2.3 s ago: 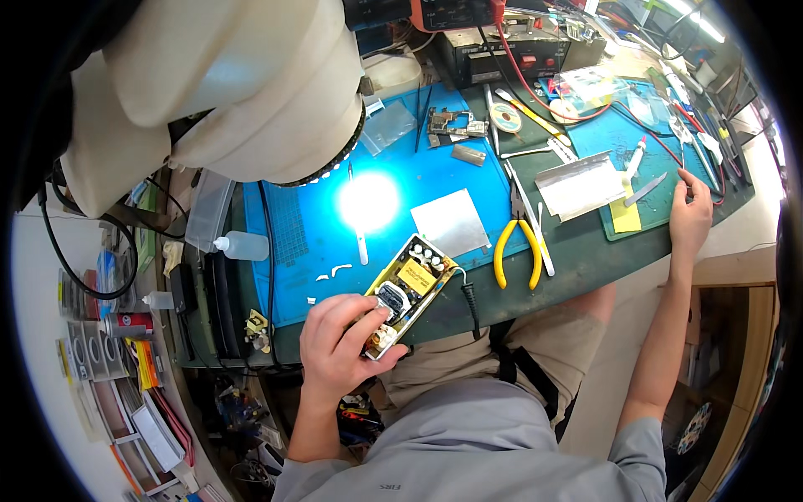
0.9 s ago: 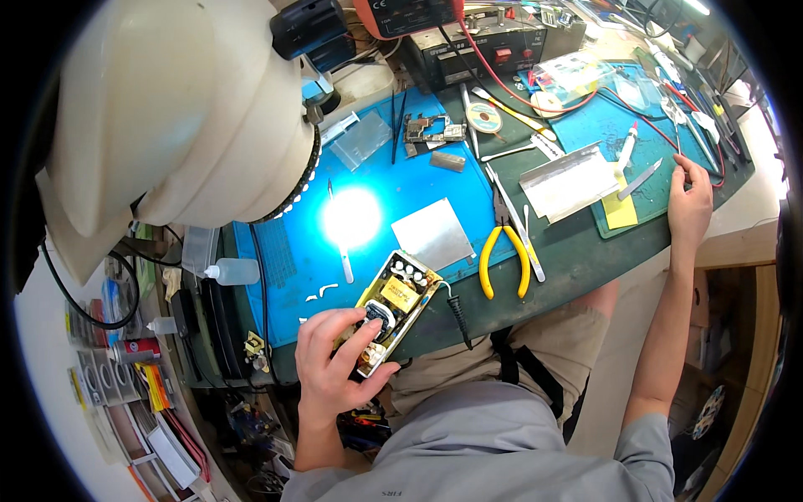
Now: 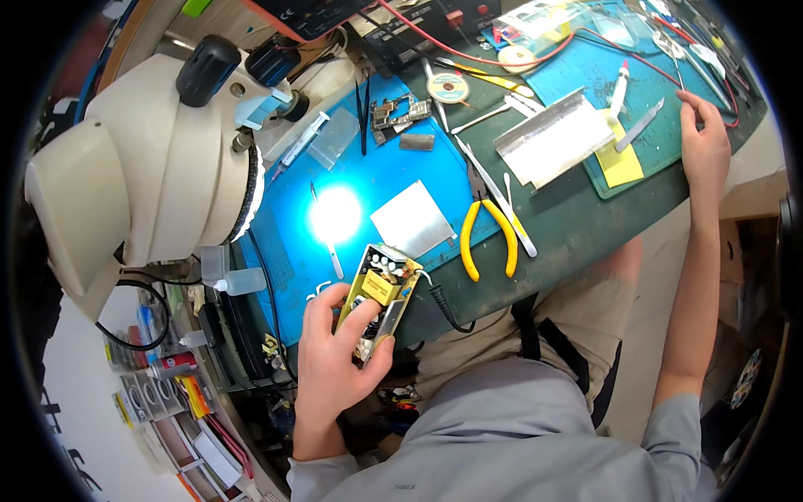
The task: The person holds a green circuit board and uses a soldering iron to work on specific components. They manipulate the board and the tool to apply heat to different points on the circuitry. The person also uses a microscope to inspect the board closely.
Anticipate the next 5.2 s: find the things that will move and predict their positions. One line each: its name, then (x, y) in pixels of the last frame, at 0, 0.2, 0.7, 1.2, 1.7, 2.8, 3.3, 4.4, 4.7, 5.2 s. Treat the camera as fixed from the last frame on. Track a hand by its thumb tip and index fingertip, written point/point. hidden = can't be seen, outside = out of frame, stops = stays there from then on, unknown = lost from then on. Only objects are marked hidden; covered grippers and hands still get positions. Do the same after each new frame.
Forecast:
green power supply circuit board with black cable: (378, 301) (369, 328) (353, 333) (355, 331) (355, 330) (374, 336) (393, 340) (374, 324) stops
left hand: (379, 343)/(373, 304) (366, 365)/(359, 313) (305, 332)/(358, 292) (305, 334)/(363, 291) (306, 330)/(363, 290) (333, 353)/(358, 295) (372, 376)/(373, 311) (321, 320)/(375, 302) (321, 320)/(374, 304) unknown

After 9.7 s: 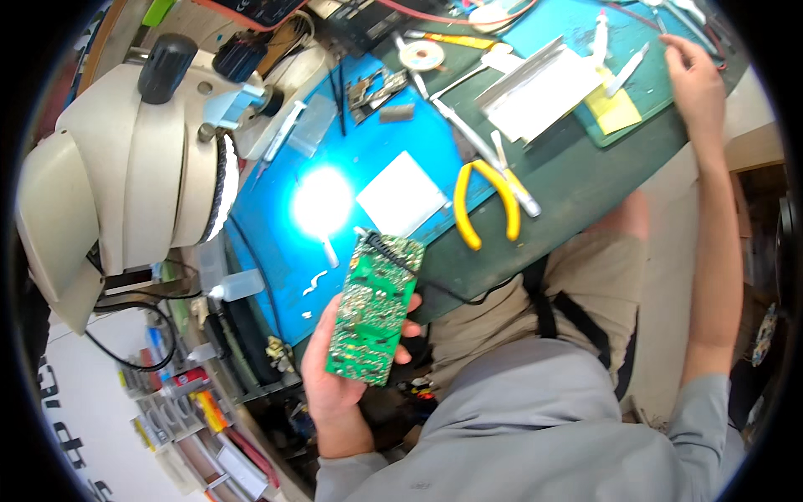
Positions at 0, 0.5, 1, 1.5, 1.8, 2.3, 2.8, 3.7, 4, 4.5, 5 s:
green power supply circuit board with black cable: (374, 309) (419, 270) (433, 249) (391, 284) (387, 304) (368, 284) (387, 270) (396, 369) (421, 382) (370, 297) (396, 252)
black soldering iron: hidden hidden hidden hidden hidden hidden hidden (240, 362) (240, 362) (240, 362) (241, 387)
flat silver scalpel: (627, 70) (627, 70) (667, 92) (660, 74) (643, 63) stops
left hand: (318, 303)/(378, 282) (366, 277)/(425, 234) (383, 248)/(440, 209) (337, 293)/(389, 245) (339, 316)/(382, 260) (325, 298)/(358, 245) (339, 287)/(367, 228) (396, 392)/(394, 316) (383, 412)/(437, 342) (330, 302)/(380, 263) (354, 249)/(406, 219)
right hand: (671, 46)/(664, 34) (662, 47)/(652, 29) (666, 84)/(659, 71) (670, 81)/(646, 50) (671, 76)/(640, 38) (522, 214)/(521, 193) (711, 55)/(707, 50) (454, 336)/(437, 299) (462, 291)/(435, 262) (369, 423)/(315, 432) (245, 374)/(249, 372)

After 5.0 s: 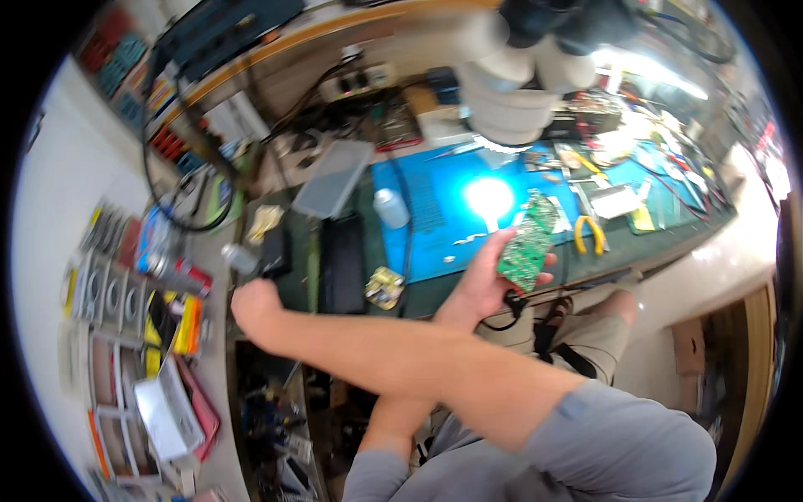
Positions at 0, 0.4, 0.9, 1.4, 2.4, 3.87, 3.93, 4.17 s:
green power supply circuit board with black cable: (528, 243) (520, 244) (575, 254) (656, 225) stops
black soldering iron: (254, 314) (258, 334) (660, 288) (692, 221) (698, 237) (694, 245) stops
left hand: (509, 227)/(540, 229) (500, 232)/(533, 231) (557, 230)/(583, 239) (645, 211)/(657, 220) (646, 207)/(641, 215) (654, 207)/(641, 227) stops
right hand: (246, 311)/(250, 313) (279, 341)/(276, 313) (655, 295)/(653, 275) (690, 231)/(688, 214) (702, 258)/(693, 238) (680, 254)/(675, 236) stops

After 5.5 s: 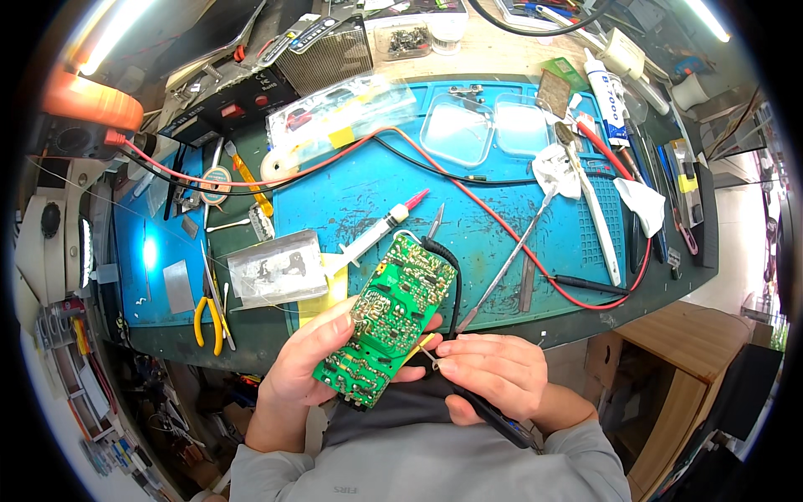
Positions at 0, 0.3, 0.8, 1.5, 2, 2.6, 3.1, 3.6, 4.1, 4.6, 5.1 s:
black soldering iron: (479, 403) (477, 404) (476, 406) (472, 407) (469, 409) (467, 410) (465, 412) (462, 414) stops
right hand: (444, 390)/(443, 363) (443, 390)/(443, 364) (441, 390)/(439, 364) (438, 392)/(436, 367) (435, 394)/(432, 369) (432, 396)/(430, 372) (429, 398)/(427, 374) (428, 400)/(423, 376) unknown

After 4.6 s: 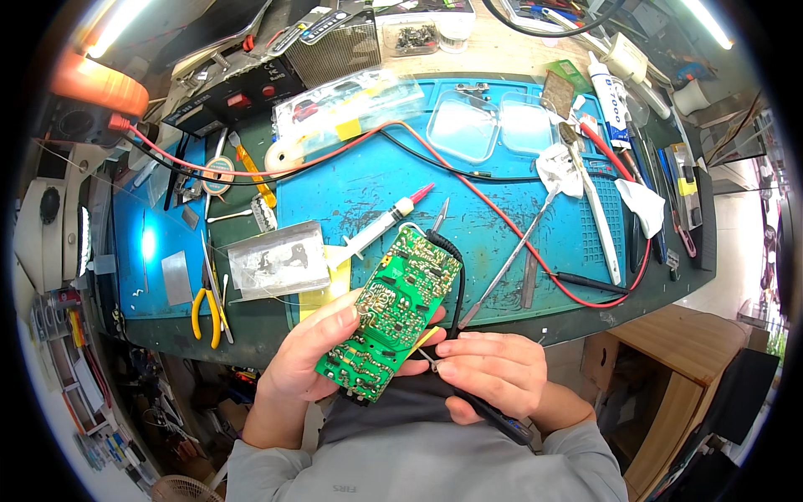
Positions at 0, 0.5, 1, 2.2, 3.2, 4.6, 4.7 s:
black soldering iron: (479, 402) (477, 403) (476, 404) hidden (464, 409) stops

